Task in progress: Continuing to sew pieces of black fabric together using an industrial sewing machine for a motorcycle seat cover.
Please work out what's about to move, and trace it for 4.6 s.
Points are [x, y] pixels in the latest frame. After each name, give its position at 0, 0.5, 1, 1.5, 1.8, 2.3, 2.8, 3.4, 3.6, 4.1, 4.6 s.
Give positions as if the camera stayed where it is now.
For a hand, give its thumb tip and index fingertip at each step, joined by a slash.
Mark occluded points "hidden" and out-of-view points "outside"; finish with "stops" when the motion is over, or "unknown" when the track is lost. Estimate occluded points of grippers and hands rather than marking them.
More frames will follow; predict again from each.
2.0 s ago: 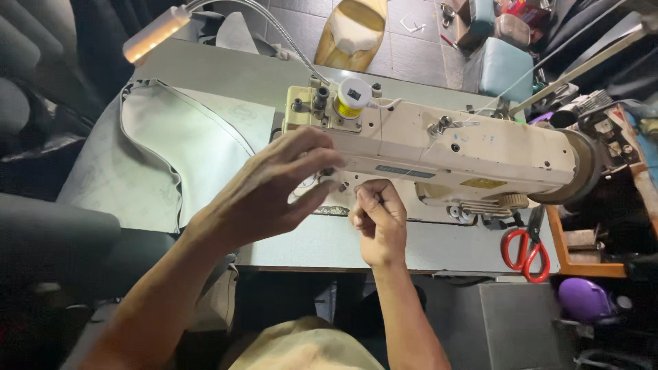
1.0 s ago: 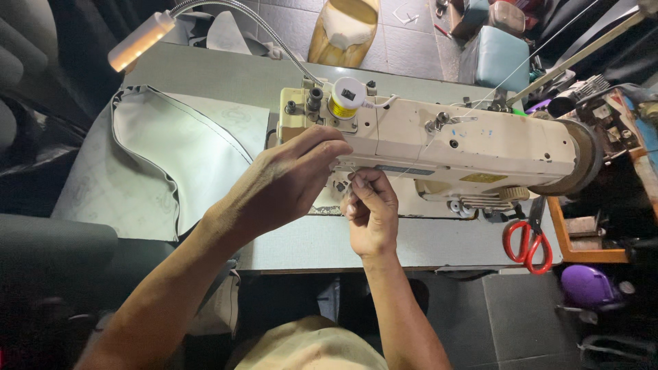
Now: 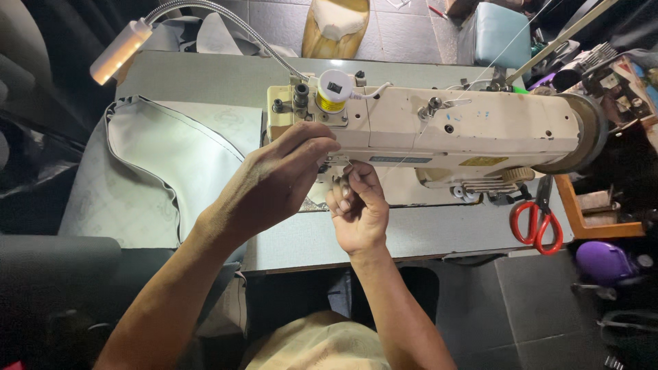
white sewing thread: [347, 166] [335, 202] [332, 199] [343, 180] [339, 169] [340, 165] [345, 163] [343, 157] [347, 162] [331, 169] [328, 164]
left hand: [314, 160]/[335, 155] [322, 208]/[328, 193] [325, 201]/[331, 200] [337, 190]/[344, 178] [334, 169]/[347, 149] [331, 166]/[345, 152] [335, 162]/[352, 162] [326, 168]/[335, 161] [328, 175]/[337, 170] [307, 188]/[319, 181] [319, 184]/[330, 169]
right hand: [353, 181]/[351, 180] [348, 210]/[344, 210] [330, 213]/[333, 191] [349, 189]/[345, 191] [347, 181]/[344, 184] [346, 179]/[344, 179] [347, 175]/[344, 175] [374, 186]/[381, 164] [342, 198]/[369, 141] [356, 167]/[352, 170] [349, 160]/[348, 164]

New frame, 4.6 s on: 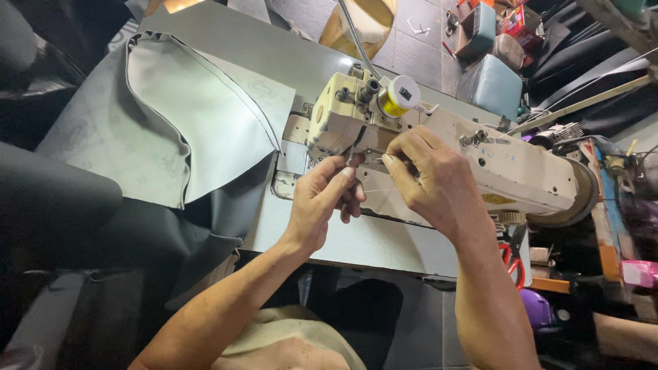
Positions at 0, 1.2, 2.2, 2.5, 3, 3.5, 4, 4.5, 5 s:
white sewing thread: [368, 160] [368, 158] [363, 158] [351, 192] [316, 268] [396, 273] [345, 268] [368, 292] [351, 268]
left hand: [353, 177]/[364, 166] [359, 173]/[369, 166] [362, 171]/[366, 176] [338, 207]/[343, 218] [307, 273]/[308, 275] [386, 303]/[395, 276] [332, 274]/[339, 260] [373, 285]/[379, 278] [355, 272]/[361, 267]
right hand: [393, 162]/[391, 166] [394, 161]/[393, 166] [382, 161]/[380, 163] [423, 189]/[415, 182] [331, 282]/[324, 279] [410, 279]/[401, 271] [559, 269]/[554, 240] [542, 241]/[545, 236] [334, 301]/[352, 247]

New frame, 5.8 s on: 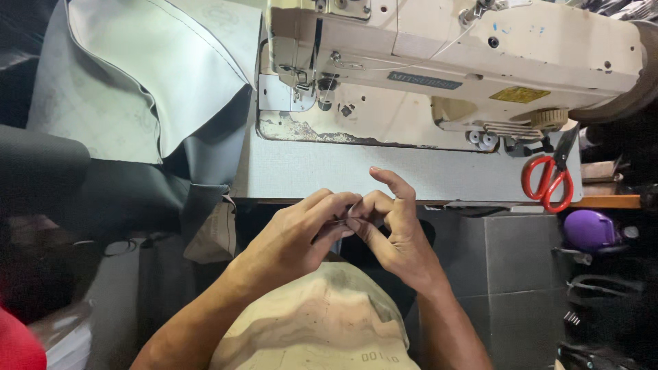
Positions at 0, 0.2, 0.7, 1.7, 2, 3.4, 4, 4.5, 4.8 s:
white sewing thread: [344, 219] [347, 216] [339, 206] [332, 204] [336, 204] [313, 145] [327, 191] [344, 123] [386, 136]
left hand: [346, 233]/[354, 212] [335, 223]/[344, 218] [323, 213]/[332, 207] [315, 214]/[325, 212] [319, 214]/[328, 213] [302, 162]/[312, 160] [333, 261]/[339, 265] [285, 156]/[311, 135] [335, 59]/[433, 49]
right hand: [356, 227]/[374, 176] [367, 224]/[383, 179] [366, 223]/[368, 194] [367, 204]/[358, 200] [350, 211]/[345, 204] [340, 169]/[351, 108] [350, 127]/[347, 110] [358, 145]/[342, 146] [399, 142]/[390, 143]

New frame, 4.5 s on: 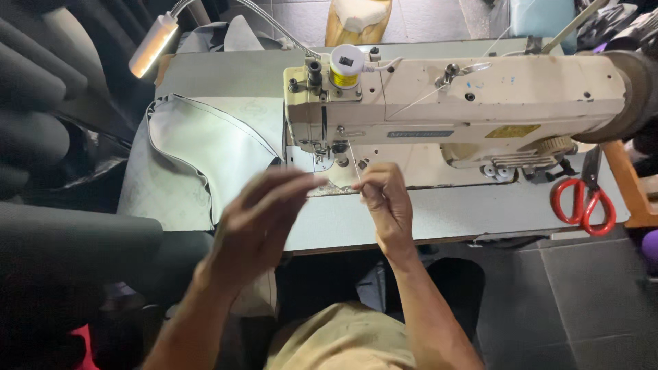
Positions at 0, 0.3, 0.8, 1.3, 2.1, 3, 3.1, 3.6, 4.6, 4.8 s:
white sewing thread: [354, 177] [391, 182] [374, 169] [350, 178] [351, 176] [325, 207] [328, 226] [393, 168] [296, 285] [273, 312]
left hand: [307, 210]/[324, 192] [339, 130]/[409, 113] [370, 121]/[423, 121] [364, 137]/[403, 140] [384, 104]/[411, 97] [398, 121]/[406, 127] [388, 127]/[405, 130] [406, 117]/[407, 129] unknown
right hand: [368, 193]/[356, 195] [402, 186]/[395, 187] [381, 166]/[377, 170] [364, 168]/[362, 169] [359, 166]/[359, 166] [345, 189]/[338, 167] [350, 200]/[353, 196] [430, 181]/[428, 192] [377, 225]/[360, 230] [358, 216]/[345, 215]

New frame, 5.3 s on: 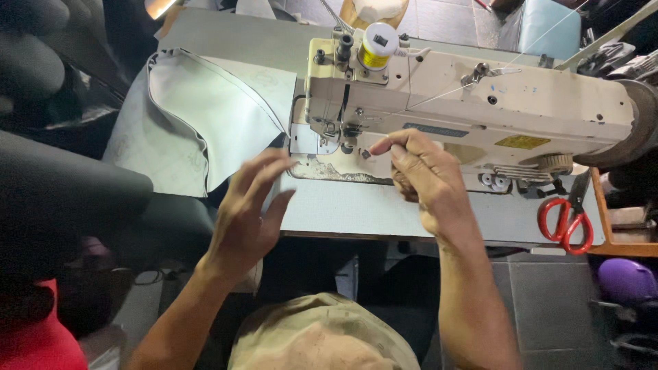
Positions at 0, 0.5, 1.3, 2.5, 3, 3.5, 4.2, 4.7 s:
white sewing thread: [372, 150] [382, 123] [379, 125] [344, 159] [309, 220] [298, 264] [316, 268] [317, 269]
left hand: [300, 208]/[304, 176] [368, 117]/[373, 119] [404, 115]/[407, 121] [315, 163]/[319, 173] [254, 240]/[272, 249] [280, 287]/[281, 319] [339, 285]/[340, 307] [329, 287]/[331, 293]
right hand: [398, 154]/[376, 152] [400, 147]/[387, 161] [351, 150]/[346, 155] [353, 143]/[347, 151] [391, 158]/[373, 172] [366, 226]/[353, 243] [327, 270]/[324, 275] [313, 259]/[313, 240]

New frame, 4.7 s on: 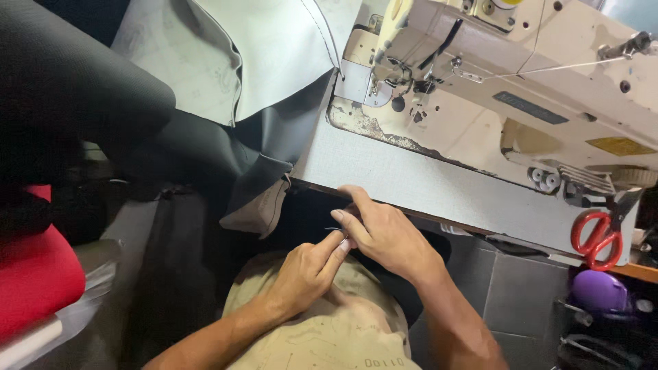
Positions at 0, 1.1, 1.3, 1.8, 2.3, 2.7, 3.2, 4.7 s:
red-handled scissors: [601, 232] [601, 232] [601, 232] [601, 232] [601, 232] [601, 232] [600, 261] [409, 265]
white sewing thread: [337, 230] [340, 216] [360, 227] [388, 217] [424, 219] [411, 222] [411, 216] [413, 200]
left hand: [346, 252]/[346, 257] [342, 244]/[341, 248] [354, 252]/[347, 254] [389, 235]/[396, 211] [419, 233]/[416, 239] [400, 226]/[403, 232] [402, 226]/[399, 229] [395, 207]/[403, 205]
right hand: [338, 221]/[339, 199] [368, 239]/[334, 242] [365, 229]/[352, 233] [391, 233]/[380, 239] [407, 244]/[395, 240] [616, 249]/[619, 246] [597, 252]/[596, 268] [393, 277]/[394, 284]

